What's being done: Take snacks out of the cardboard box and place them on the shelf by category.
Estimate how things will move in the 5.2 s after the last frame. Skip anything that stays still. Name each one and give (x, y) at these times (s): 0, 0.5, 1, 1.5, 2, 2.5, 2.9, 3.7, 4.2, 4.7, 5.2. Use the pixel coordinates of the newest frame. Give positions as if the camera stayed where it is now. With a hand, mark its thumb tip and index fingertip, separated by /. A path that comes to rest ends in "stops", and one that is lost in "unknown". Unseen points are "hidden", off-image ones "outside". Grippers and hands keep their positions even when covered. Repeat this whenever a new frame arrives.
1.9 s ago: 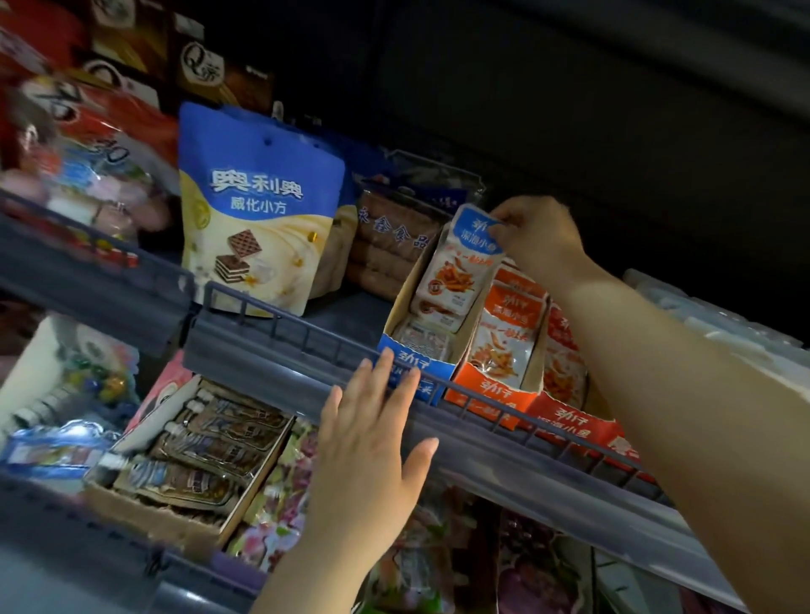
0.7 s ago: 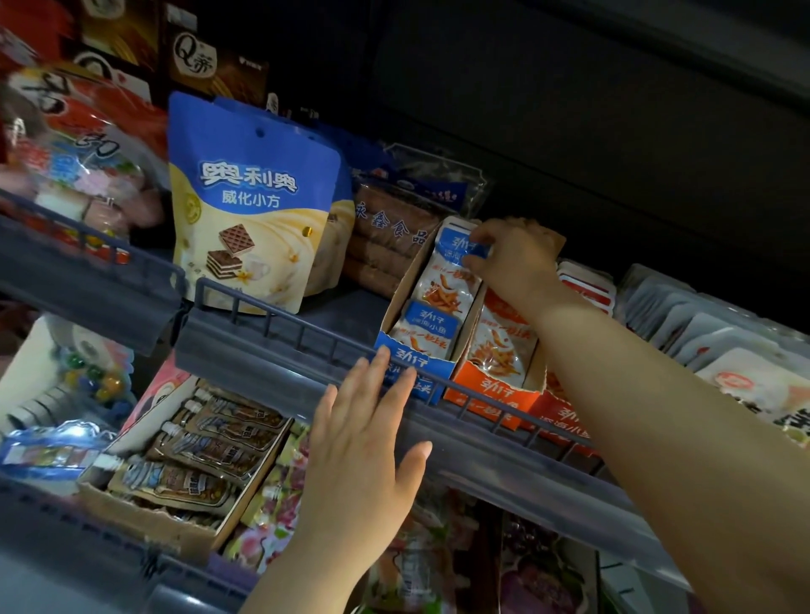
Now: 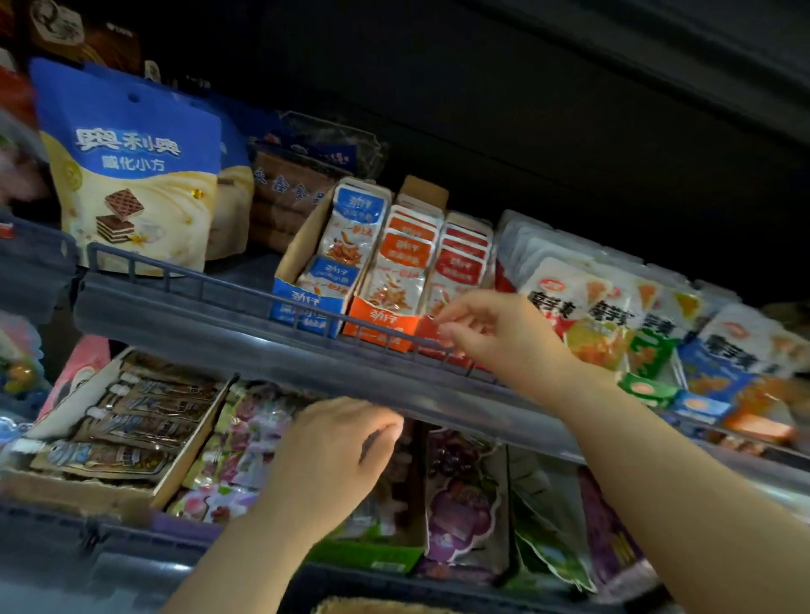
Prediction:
red konjac snack packet: hidden outside outside outside outside outside outside (582, 562) (567, 544) (633, 495) (686, 282)
blue and white fish snack packet: hidden outside outside outside outside outside outside (510, 558) (493, 567) (465, 489) (409, 417)
blue and white fish snack packet: hidden outside outside outside outside outside outside outside outside (527, 555) (474, 465)
left hand: (401, 427)/(412, 440) outside/(386, 605) outside outside outside outside outside/(329, 596) outside/(540, 591) outside/(542, 609) (517, 554)/(506, 517) (464, 472)/(451, 439)
right hand: (433, 327)/(420, 327) outside outside outside outside outside outside (553, 610)/(541, 584) (557, 584)/(553, 574) (647, 532)/(641, 528) (746, 283)/(746, 256)

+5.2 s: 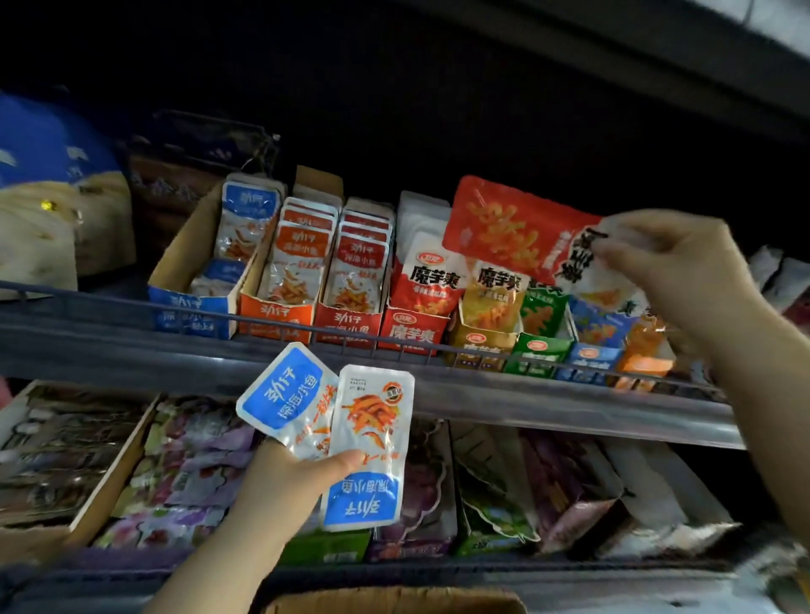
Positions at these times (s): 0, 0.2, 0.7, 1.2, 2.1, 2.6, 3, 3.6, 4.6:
red konjac snack packet: (544, 243) (524, 222) (509, 216) (434, 239) (432, 242) (432, 231) (432, 231) hidden hidden
blue and white fish snack packet: (301, 408) (297, 396) (300, 397) (297, 393) (302, 395) (297, 392) (299, 397) (309, 385) (300, 370)
blue and white fish snack packet: (368, 444) (363, 433) (362, 436) (361, 432) (363, 433) (365, 431) (370, 438) (404, 396) (322, 404)
left hand: (364, 453)/(346, 422) (359, 438)/(341, 410) (359, 440)/(338, 413) (353, 438)/(334, 408) (357, 435)/(336, 406) (356, 430)/(336, 408) (360, 440)/(346, 413) (321, 401)/(319, 390) (306, 405)/(309, 392)
right hand: (586, 238)/(583, 212) (561, 194)/(542, 174) (539, 167)/(513, 162) (431, 197)/(416, 205) (410, 278)/(415, 239) (429, 259)/(445, 208) (361, 469)/(373, 459) (410, 421)/(409, 416) (316, 357)/(323, 280)

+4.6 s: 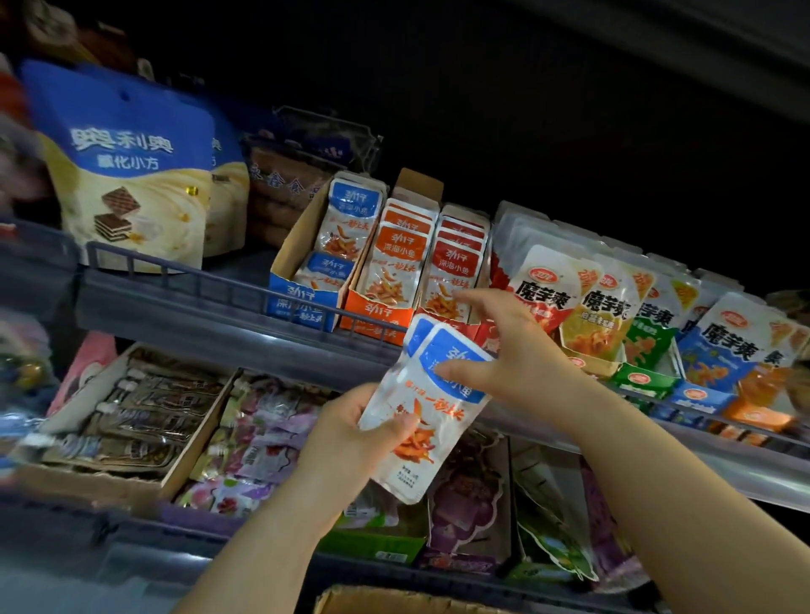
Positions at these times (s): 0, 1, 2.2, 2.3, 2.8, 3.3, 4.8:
blue and white fish snack packet: (408, 373) (342, 184) (323, 250) (322, 245) (328, 266) (328, 266) hidden
blue and white fish snack packet: (428, 411) (342, 202) (324, 253) (325, 250) (327, 269) stops
left hand: (413, 410)/(421, 398) (336, 338)/(318, 322) (344, 372)/(316, 320) (344, 371)/(315, 318) (343, 373)/(317, 319) (349, 367)/(341, 339) outside/(343, 595)
right hand: (429, 364)/(438, 287) (360, 174)/(368, 167) (328, 225)/(334, 207) (330, 222)/(336, 199) (343, 223)/(346, 171) (371, 229)/(363, 218) outside

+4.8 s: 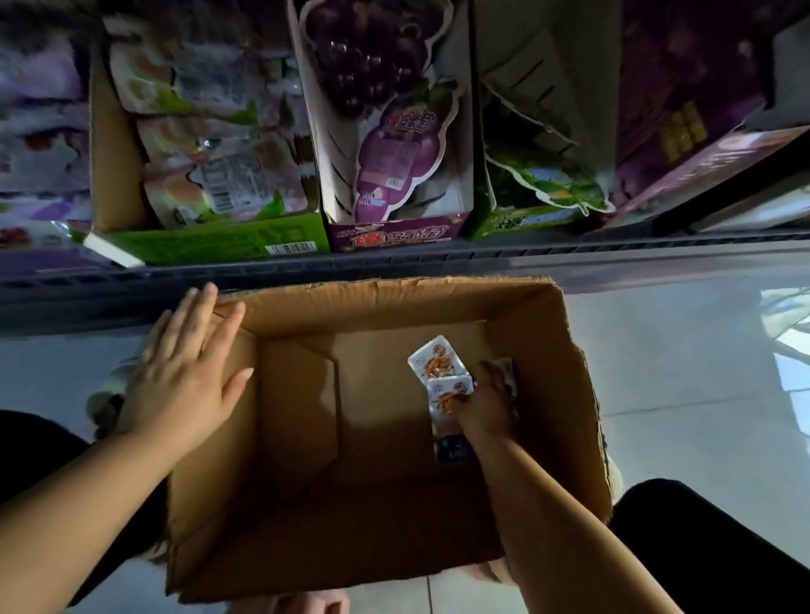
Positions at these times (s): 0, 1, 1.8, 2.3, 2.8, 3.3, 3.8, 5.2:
red konjac snack packet: (505, 386) hidden (440, 412) (440, 411) (451, 403) hidden hidden hidden
blue and white fish snack packet: (449, 417) (449, 417) (435, 399) (426, 389) (424, 376) hidden hidden hidden
blue and white fish snack packet: (439, 365) (439, 365) (444, 352) (443, 349) (459, 309) hidden hidden hidden
right hand: (452, 394)/(480, 358) (493, 376)/(508, 359) (444, 393)/(458, 378) (421, 386)/(451, 380) (425, 387)/(438, 373) unknown

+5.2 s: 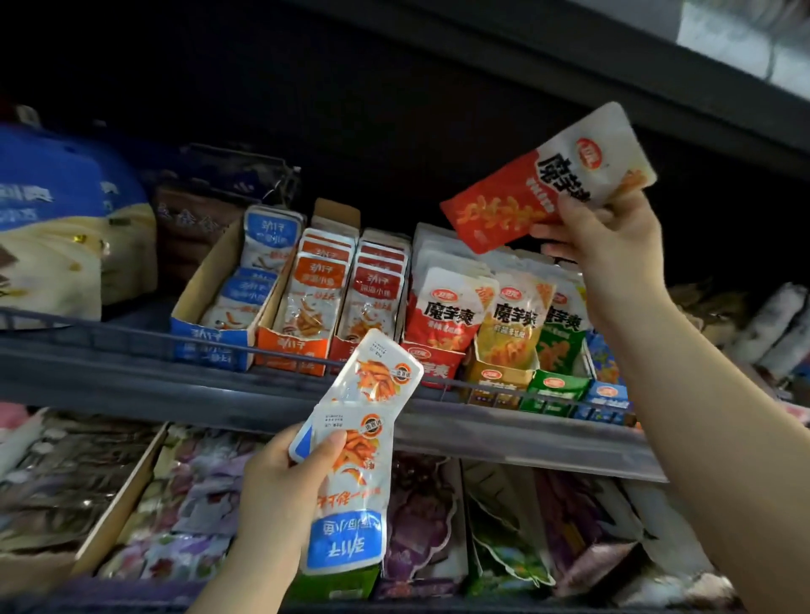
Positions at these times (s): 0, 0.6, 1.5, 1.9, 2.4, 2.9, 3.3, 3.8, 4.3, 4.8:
red konjac snack packet: (551, 181) (485, 218) (458, 254) stops
blue and white fish snack packet: (348, 485) (338, 474) (363, 471) (362, 467) (348, 460) (329, 456) (361, 439) (410, 433) (295, 515) (297, 454)
blue and white fish snack packet: (370, 386) (356, 373) (378, 372) (376, 368) (355, 360) (321, 353) (326, 362) (263, 385) (252, 516) (270, 414)
left hand: (343, 428)/(341, 434) (330, 417)/(330, 420) (352, 417)/(349, 419) (351, 416)/(348, 415) (333, 411)/(332, 413) (309, 406)/(316, 393) (301, 412)/(305, 388) (251, 409)/(216, 398) (282, 457)/(275, 444) (262, 421)/(274, 441)
right hand: (560, 191)/(578, 180) (491, 225)/(490, 219) (471, 243)/(466, 235) (463, 243)/(457, 228) (469, 256)/(460, 250) (336, 472)/(351, 463) (381, 442)/(386, 436) (428, 402)/(430, 402) (289, 463)/(278, 461) (313, 390)/(311, 391)

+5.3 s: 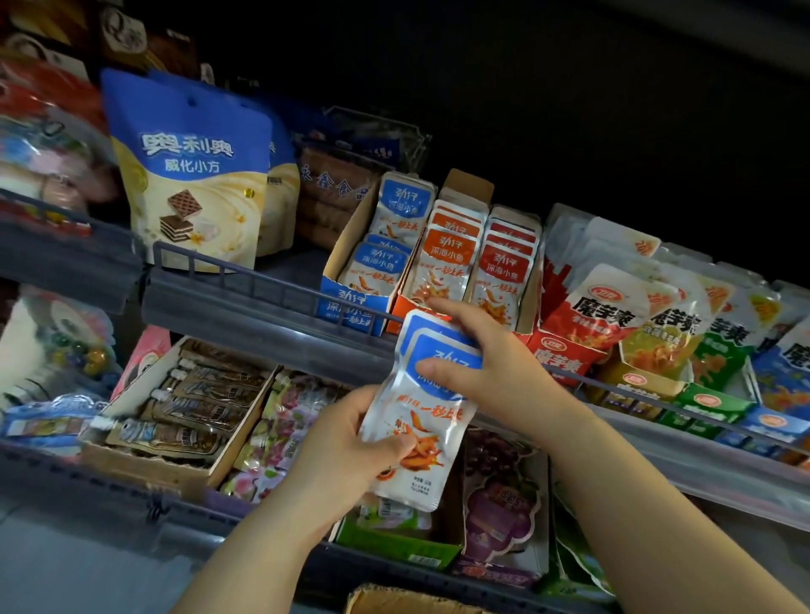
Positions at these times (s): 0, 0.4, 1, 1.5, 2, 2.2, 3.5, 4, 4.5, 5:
blue and white fish snack packet: (420, 420) (411, 391) (385, 215) (344, 247) (331, 274) (332, 273) (380, 240) (389, 234) (378, 240) (378, 231)
blue and white fish snack packet: (410, 367) (392, 346) (374, 182) (343, 201) (333, 259) (337, 259) hidden hidden hidden hidden
left hand: (413, 436)/(417, 403) (407, 403)/(401, 371) (398, 204)/(401, 156) (350, 251)/(342, 201) (347, 289)/(345, 265) (348, 288)/(348, 267) (385, 238)/(383, 218) (397, 220)/(387, 186) (387, 228)/(372, 188) (367, 219)/(360, 199)
right hand: (410, 359)/(410, 296) (405, 330)/(419, 317) (382, 162)/(386, 155) (393, 209)/(378, 207) (352, 249)/(369, 251) (345, 270)/(369, 260) (392, 206)/(389, 194) (390, 192)/(394, 157) (385, 201)/(384, 189) (359, 291)/(370, 293)

